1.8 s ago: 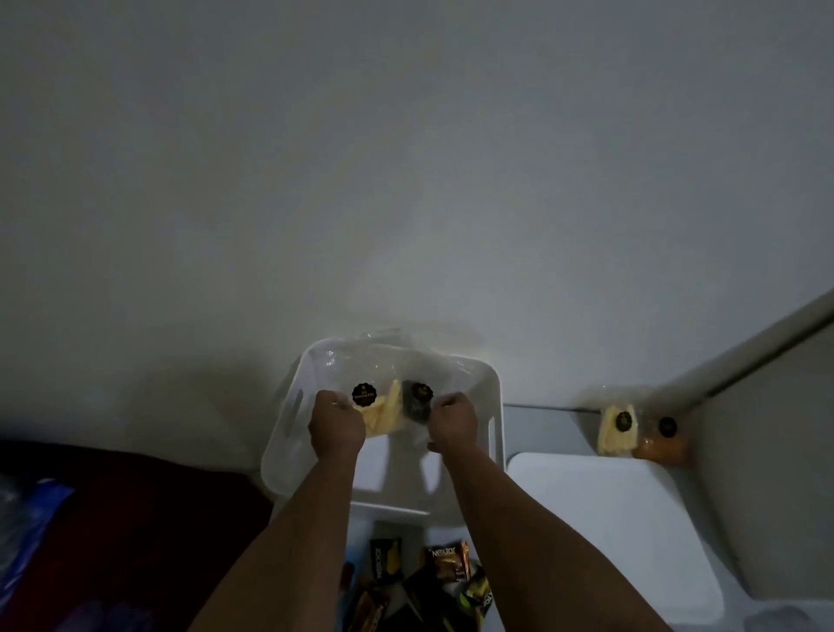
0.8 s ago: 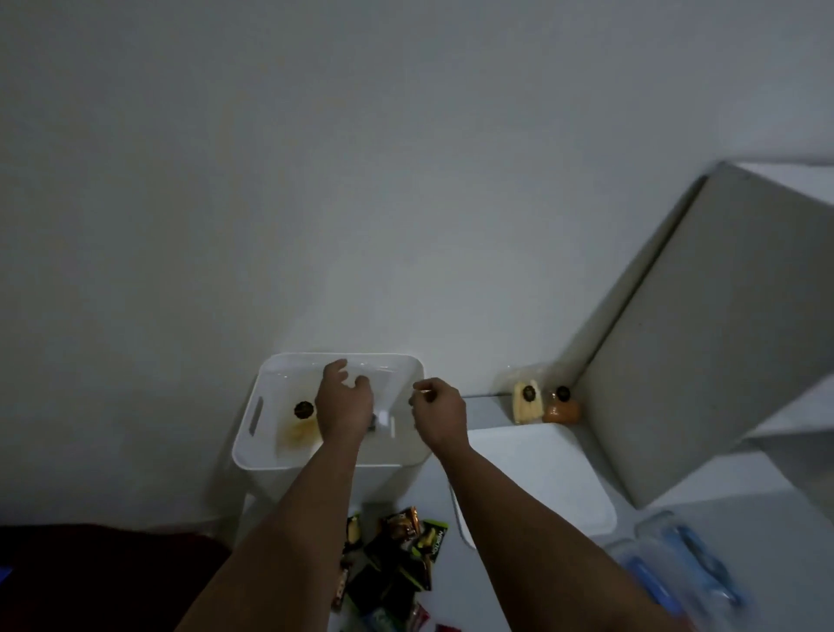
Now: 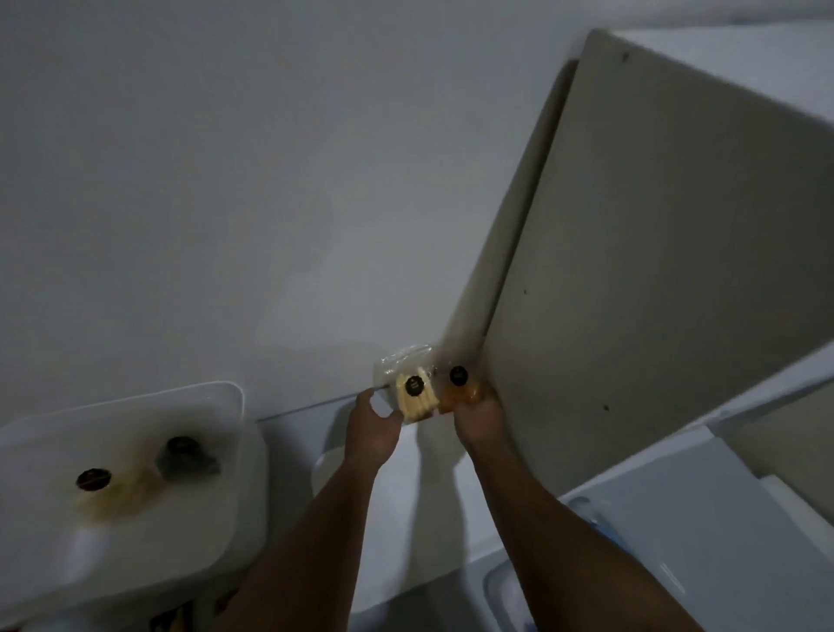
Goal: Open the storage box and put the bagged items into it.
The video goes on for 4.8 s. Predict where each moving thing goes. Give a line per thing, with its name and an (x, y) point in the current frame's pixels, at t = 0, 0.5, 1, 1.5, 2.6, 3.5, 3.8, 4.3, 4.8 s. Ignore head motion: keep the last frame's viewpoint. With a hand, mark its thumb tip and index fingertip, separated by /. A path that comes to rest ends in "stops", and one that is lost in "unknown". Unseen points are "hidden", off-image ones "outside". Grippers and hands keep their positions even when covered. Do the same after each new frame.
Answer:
clear bag of pale yellow sticks: (413, 392) (408, 386) (372, 362) (132, 399) (161, 501) stops
clear bag of orange snacks: (459, 387) (442, 391) (425, 364) (201, 398) (198, 492) (212, 488) stops
clear container of light blue packets: (597, 521) (597, 521) (597, 521) (597, 521) (597, 521) (597, 521) (597, 521) (597, 521) (600, 562)
clear container of dark blue and red packets: (511, 599) (511, 599) (511, 599) (511, 599) (511, 599) (511, 599) (511, 599) (511, 599) outside
left hand: (401, 412)/(374, 390) (402, 385)/(401, 391) (352, 362)/(354, 355) (96, 398)/(93, 389) (130, 483)/(115, 475) (169, 542)/(181, 516) (254, 559)/(260, 537) (455, 594)/(445, 582) outside
right hand: (454, 386)/(456, 400) (452, 376)/(463, 379) (448, 361)/(447, 363) (235, 375)/(218, 373) (177, 480)/(234, 443) (287, 528)/(283, 505) (375, 544)/(368, 517) (627, 552)/(610, 545) (666, 597)/(662, 582)

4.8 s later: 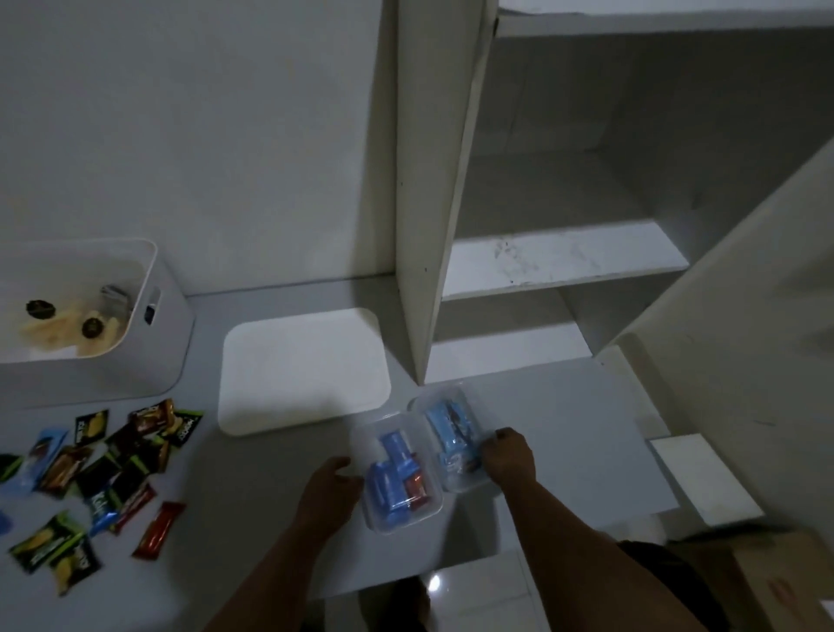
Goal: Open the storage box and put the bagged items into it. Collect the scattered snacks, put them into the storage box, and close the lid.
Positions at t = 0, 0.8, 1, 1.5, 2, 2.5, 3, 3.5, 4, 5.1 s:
clear container of light blue packets: (452, 434) (397, 459) (399, 467) (286, 363) (75, 270) (102, 322) (113, 326) (25, 330) stops
clear container of dark blue and red packets: (396, 472) (406, 493) (406, 493) (307, 395) (102, 316) (122, 355) hidden hidden hidden hidden
left hand: (364, 490)/(350, 473) (384, 470)/(362, 467) (392, 490)/(365, 471) (257, 369)/(233, 357) outside/(10, 263) (52, 317)/(61, 317) (72, 339)/(79, 336) outside outside (72, 558)/(60, 488)
right hand: (485, 453)/(492, 448) (438, 467)/(442, 465) (418, 479)/(423, 461) (306, 352)/(306, 346) (72, 248)/(102, 231) (75, 315)/(136, 285) (83, 354)/(134, 297) (88, 339)/(86, 337) (111, 564)/(146, 501) (85, 548)/(132, 441)

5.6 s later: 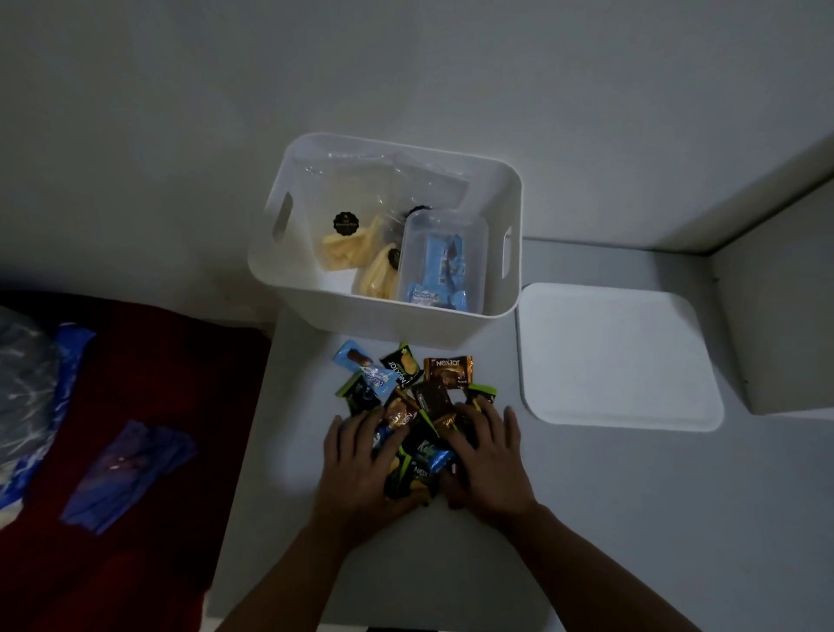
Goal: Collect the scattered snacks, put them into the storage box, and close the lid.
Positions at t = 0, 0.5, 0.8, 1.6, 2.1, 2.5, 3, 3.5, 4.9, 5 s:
handful of black and green snack packets: (388, 453) (400, 456) (406, 456) (427, 404) (353, 206) (339, 243) (326, 279) (326, 279) (326, 279) hidden
handful of blue and dark snack packets: (443, 440) (453, 439) (461, 444) (500, 400) (425, 189) (351, 273) (351, 273) (351, 273) (351, 273) hidden
handful of assorted snack packets: (379, 369) (379, 369) (379, 369) (379, 369) (379, 369) (379, 369) (379, 369) (382, 376) (366, 364) (342, 289)
handful of red and brown snack packets: hidden hidden hidden (506, 491) (506, 491) (506, 491) (497, 458) (471, 386) (472, 376) (456, 291)
left hand: (429, 495)/(402, 435) (440, 491)/(409, 406) (439, 483)/(421, 433) (449, 429)/(436, 395) (376, 222)/(347, 194) (357, 224)/(327, 184) (453, 541)/(404, 448) (424, 429)/(404, 368) (372, 341)/(375, 343) (344, 254)/(347, 254)
right hand: (434, 473)/(439, 425) (427, 465)/(441, 394) (438, 456)/(443, 428) (490, 414)/(492, 402) (413, 181)/(409, 170) (389, 212)/(400, 197) (481, 512)/(529, 424) (430, 431)/(464, 358) (439, 386)/(455, 391) (418, 294)/(426, 298)

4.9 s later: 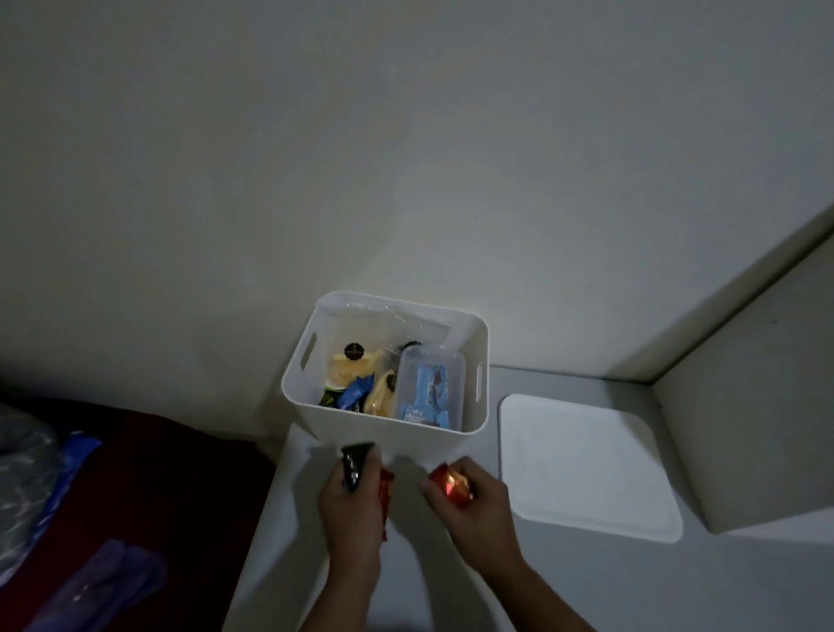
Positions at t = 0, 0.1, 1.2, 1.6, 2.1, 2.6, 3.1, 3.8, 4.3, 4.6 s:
white plastic box lid: (588, 466) (588, 466) (588, 466) (595, 462) (630, 469) (543, 369) (408, 359) (397, 358) (400, 356) (392, 354)
handful of assorted snack packets: (364, 474) (349, 408) (341, 387) (341, 387) (341, 387) (341, 387) hidden hidden hidden hidden
handful of red and brown snack packets: (452, 485) (438, 412) (371, 400) (371, 400) (371, 400) (371, 400) hidden hidden hidden hidden
left hand: (373, 450)/(375, 452) (360, 386)/(362, 385) (582, 461)/(560, 442) (573, 474)/(517, 450) (583, 453)/(553, 447) (473, 350)/(463, 332) (332, 344)/(326, 348) (318, 350)/(315, 338) (314, 347)/(321, 331) (304, 351)/(311, 328)
right hand: (423, 489)/(436, 493) (409, 415)/(415, 418) (660, 464)/(659, 458) (656, 488)/(666, 481) (704, 491)/(700, 499) (632, 405)/(622, 400) (500, 384)/(493, 366) (486, 378)/(487, 366) (493, 382)/(492, 367) (487, 373)/(488, 362)

